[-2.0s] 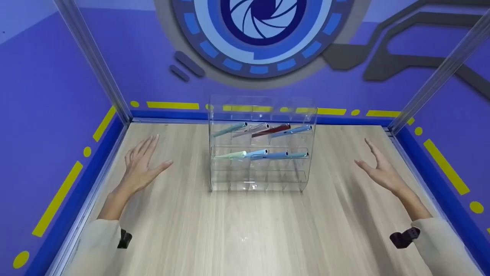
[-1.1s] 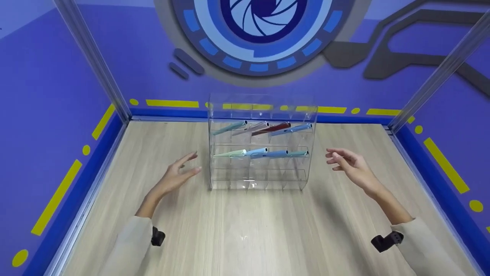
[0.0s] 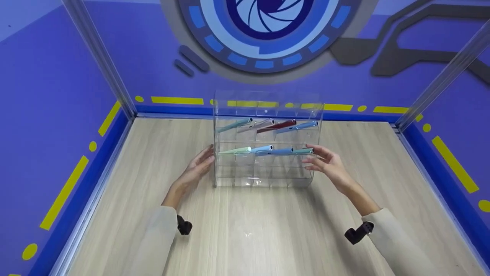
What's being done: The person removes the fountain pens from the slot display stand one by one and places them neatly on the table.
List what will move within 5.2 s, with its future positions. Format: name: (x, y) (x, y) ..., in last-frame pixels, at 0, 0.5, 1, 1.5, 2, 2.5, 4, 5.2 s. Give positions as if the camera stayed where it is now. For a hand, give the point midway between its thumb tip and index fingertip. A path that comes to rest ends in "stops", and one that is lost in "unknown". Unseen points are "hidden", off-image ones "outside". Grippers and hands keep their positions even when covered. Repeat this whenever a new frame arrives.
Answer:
teal fountain pen: (302, 152) (301, 152) (302, 150) (313, 146) (328, 148) (342, 161) (326, 189) (323, 196)
right hand: (309, 155) (303, 154) (303, 152) (318, 147) (333, 143) (343, 151) (327, 180) (323, 188)

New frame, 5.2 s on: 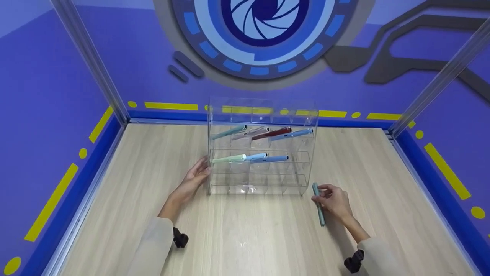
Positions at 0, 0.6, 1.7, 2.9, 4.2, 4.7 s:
right hand: (318, 196) (328, 189) (307, 166) (286, 159) (287, 159) (295, 156)

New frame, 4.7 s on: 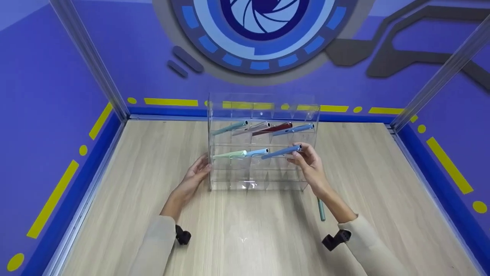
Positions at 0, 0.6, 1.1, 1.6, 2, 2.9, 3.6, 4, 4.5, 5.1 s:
slate blue fountain pen: (282, 153) (307, 154) (323, 161) (335, 166) (337, 172) (336, 195) (333, 199) stops
right hand: (296, 152) (321, 146) (332, 150) (342, 156) (341, 161) (335, 183) (330, 189) (329, 188) (335, 183) (322, 175)

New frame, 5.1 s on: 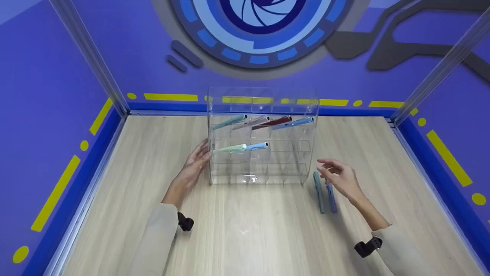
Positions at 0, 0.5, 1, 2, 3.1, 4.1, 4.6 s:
light blue fountain pen: (255, 146) (255, 146) (255, 146) (257, 149) (275, 147) (320, 159) (333, 165)
right hand: (321, 168) (299, 160) (275, 150) (265, 151) (288, 145) (329, 149) (341, 154)

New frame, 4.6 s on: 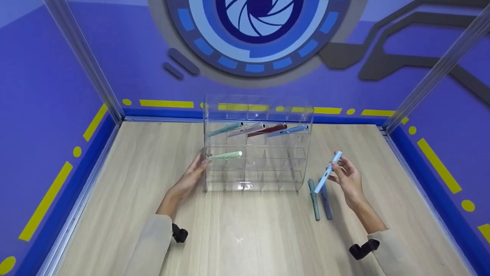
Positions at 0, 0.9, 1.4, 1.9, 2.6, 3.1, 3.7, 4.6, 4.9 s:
light blue fountain pen: (328, 172) (339, 183) (342, 189) (338, 198) stops
right hand: (335, 162) (343, 171) (343, 176) (338, 185) (335, 186) (336, 186) (337, 181) (287, 170) (272, 164)

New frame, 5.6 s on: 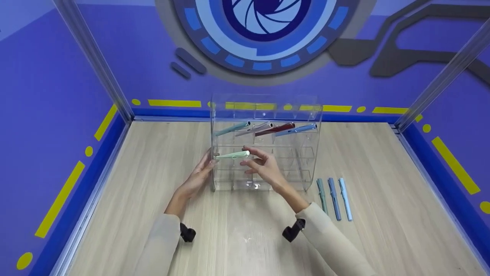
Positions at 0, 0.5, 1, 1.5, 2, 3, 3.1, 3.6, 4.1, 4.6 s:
pale green fountain pen: (234, 155) (236, 155) (246, 153) (270, 153) (318, 161) (361, 180) (363, 182) (367, 191) (359, 198) (356, 199)
right hand: (248, 157) (243, 156) (255, 154) (280, 150) (328, 151) (364, 170) (366, 171) (367, 181) (359, 190) (356, 191)

